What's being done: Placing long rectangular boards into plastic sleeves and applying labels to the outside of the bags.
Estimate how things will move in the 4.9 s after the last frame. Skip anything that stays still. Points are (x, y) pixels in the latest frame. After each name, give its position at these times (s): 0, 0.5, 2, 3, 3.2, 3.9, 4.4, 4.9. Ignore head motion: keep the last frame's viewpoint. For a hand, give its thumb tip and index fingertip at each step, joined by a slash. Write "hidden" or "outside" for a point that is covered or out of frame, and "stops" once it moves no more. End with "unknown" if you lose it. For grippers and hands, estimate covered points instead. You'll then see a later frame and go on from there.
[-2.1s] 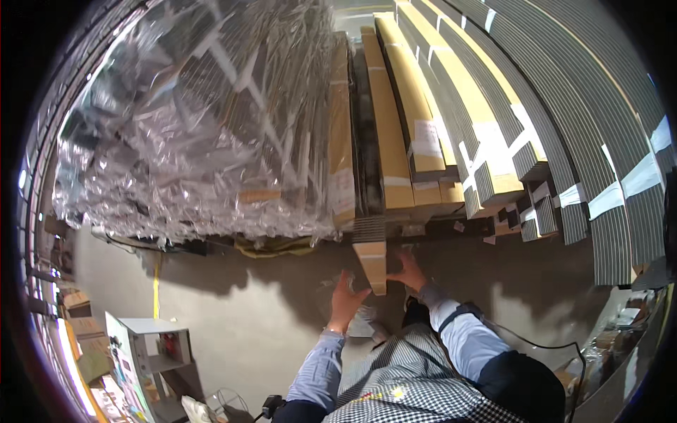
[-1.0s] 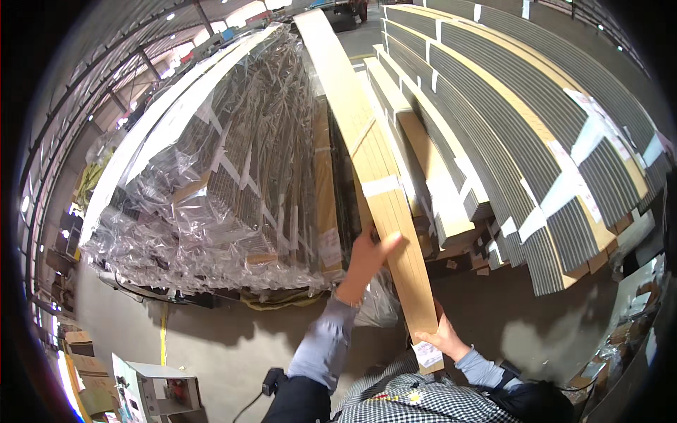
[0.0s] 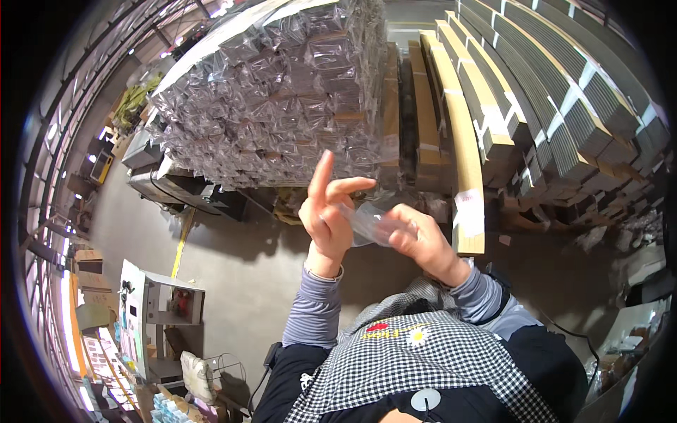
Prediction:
bundle of long wood-grain boards: (464, 143) (464, 143) (473, 132) (479, 122) (462, 185) (410, 223) (411, 112) (323, 29)
clear plastic sleeve: (370, 224) (424, 216) (484, 199) (435, 224) (428, 239) (409, 202) (410, 116) (323, 32)
left hand: (326, 207)/(325, 150) (395, 207)/(402, 194) (447, 192)/(447, 191) (422, 230)/(423, 214) (416, 232)/(417, 213) (360, 199)/(371, 200) (387, 209)/(393, 205) (392, 213)/(396, 210)
right hand: (386, 234)/(386, 228) (444, 212)/(441, 206) (486, 198)/(486, 197) (452, 224)/(451, 218) (449, 234)/(448, 224) (413, 274)/(426, 238) (413, 162)/(428, 145) (390, 86)/(389, 89)

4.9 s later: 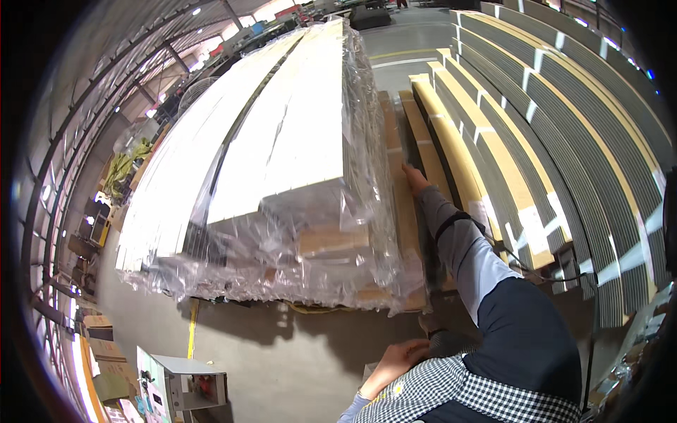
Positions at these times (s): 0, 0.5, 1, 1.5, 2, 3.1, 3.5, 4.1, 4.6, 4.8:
bundle of long wood-grain boards: (455, 157) (471, 170) (483, 239) (491, 255) (491, 255) (491, 255) (496, 242) (477, 170) (503, 245) (478, 318)
clear plastic sleeve: hidden hidden (405, 388) (427, 383) (459, 378) (481, 350) (477, 351) (470, 330) (472, 341) (462, 353)
left hand: (426, 351)/(428, 342) (409, 339)/(423, 315) (398, 378)/(377, 340) (412, 371)/(410, 367) (461, 362)/(451, 375) (476, 345)/(475, 342) (476, 311)/(474, 309) (461, 314)/(458, 308) (458, 337)/(456, 318) (448, 342)/(443, 323)
right hand: (399, 168)/(397, 169) (461, 211)/(469, 194) (468, 329)/(468, 304) (453, 383)/(448, 384) (488, 364)/(483, 363) (507, 328)/(506, 327) (510, 305)/(509, 304) (494, 301)/(491, 303) (478, 316)/(479, 307) (479, 328)/(481, 314)

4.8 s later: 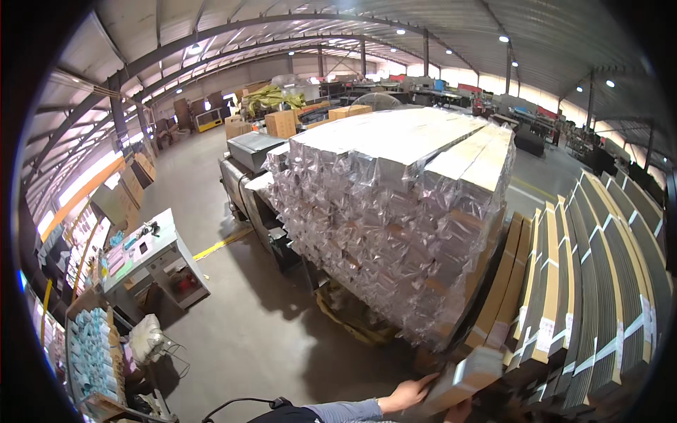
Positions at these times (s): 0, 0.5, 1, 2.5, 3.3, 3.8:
bundle of long wood-grain boards: (465, 381) (434, 406) (501, 327) (456, 185) (508, 171) hidden
clear plastic sleeve: (428, 408) (435, 401) (510, 312) (454, 190) (507, 172) hidden
left hand: (428, 388)/(437, 371) (425, 401)/(414, 399) (390, 334)/(417, 285) (433, 350)/(438, 333) (448, 303)/(456, 284) (481, 323)/(492, 305)
right hand: (457, 395)/(464, 387) (445, 407)/(466, 395) (396, 406)/(414, 390) (497, 182)/(505, 169) (582, 214)/(564, 157) unknown

